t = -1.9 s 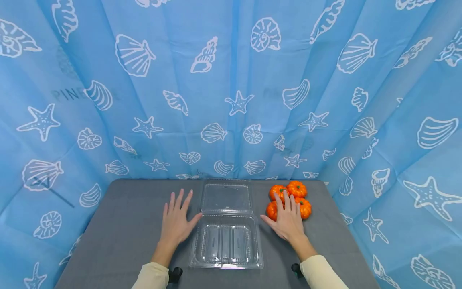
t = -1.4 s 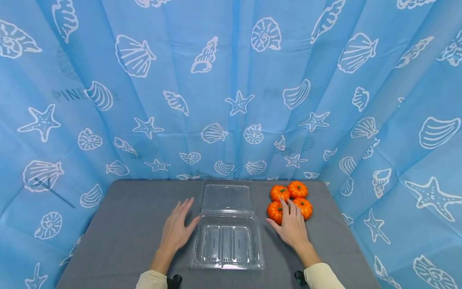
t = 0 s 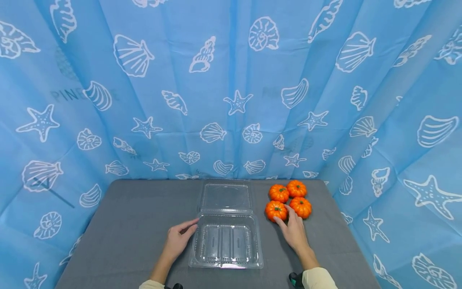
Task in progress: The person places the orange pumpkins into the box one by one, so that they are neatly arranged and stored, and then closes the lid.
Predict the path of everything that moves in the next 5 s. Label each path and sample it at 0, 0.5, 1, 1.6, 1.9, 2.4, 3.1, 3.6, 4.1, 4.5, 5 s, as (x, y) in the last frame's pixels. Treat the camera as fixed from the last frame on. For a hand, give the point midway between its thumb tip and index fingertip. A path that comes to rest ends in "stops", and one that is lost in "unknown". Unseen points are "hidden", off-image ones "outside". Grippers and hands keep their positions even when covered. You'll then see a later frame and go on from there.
small orange pumpkin: (276, 211) (279, 210) (278, 206) (271, 201) (265, 200) (255, 202) (242, 212) (232, 220) (218, 230) (213, 239) (211, 243)
right hand: (285, 212) (287, 206) (285, 201) (278, 199) (272, 200) (261, 203) (247, 212) (237, 220) (225, 231) (219, 240) (215, 243)

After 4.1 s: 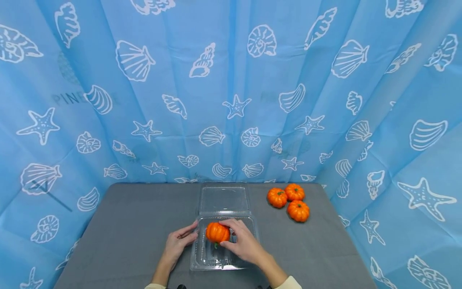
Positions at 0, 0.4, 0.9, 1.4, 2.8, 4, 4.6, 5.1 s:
small orange pumpkin: (217, 233) (212, 242) (210, 246) stops
right hand: (224, 233) (218, 243) (214, 246) (214, 247) (217, 222) (241, 205) (254, 198) (266, 194)

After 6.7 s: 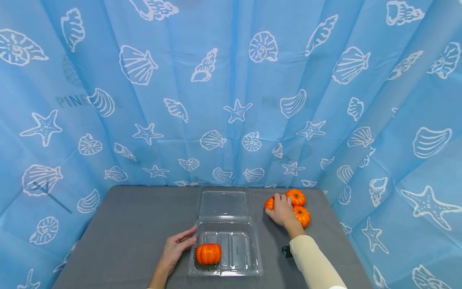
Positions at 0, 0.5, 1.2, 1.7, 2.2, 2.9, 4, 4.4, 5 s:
small orange pumpkin: (274, 203) (270, 204) (267, 202) (259, 205) (246, 208) (226, 219) (213, 228) (212, 229) (209, 236)
right hand: (275, 204) (269, 201) (267, 199) (260, 200) (252, 204) (233, 217) (220, 226) (217, 226) (214, 232)

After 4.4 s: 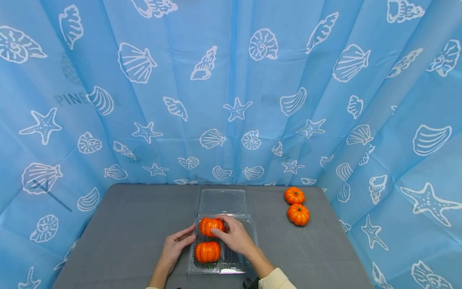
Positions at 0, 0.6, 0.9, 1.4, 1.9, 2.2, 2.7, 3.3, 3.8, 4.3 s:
right hand: (217, 224) (214, 230) (216, 229) (216, 231) (222, 229) (225, 225) (232, 220) (246, 214) (259, 211) (273, 208)

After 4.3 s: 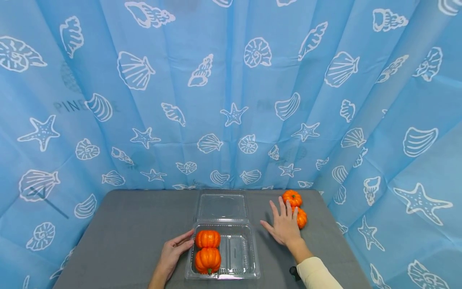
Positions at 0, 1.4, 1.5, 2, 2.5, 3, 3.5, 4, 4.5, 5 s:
small orange pumpkin: (299, 218) (295, 216) (294, 217) (294, 216) (293, 216) (286, 209) (280, 205) (275, 202) (265, 205) (253, 214)
right hand: (270, 211) (301, 213) (303, 213) (303, 214) (302, 211) (294, 202) (285, 198) (281, 197) (270, 204) (257, 214)

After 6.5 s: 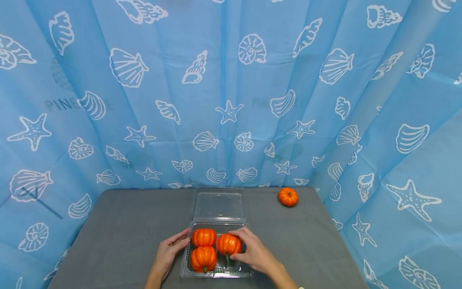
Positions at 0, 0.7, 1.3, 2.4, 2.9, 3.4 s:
small orange pumpkin: (229, 245) (228, 251) (229, 255) stops
right hand: (234, 245) (232, 252) (233, 257) (246, 228) (252, 221) (257, 214)

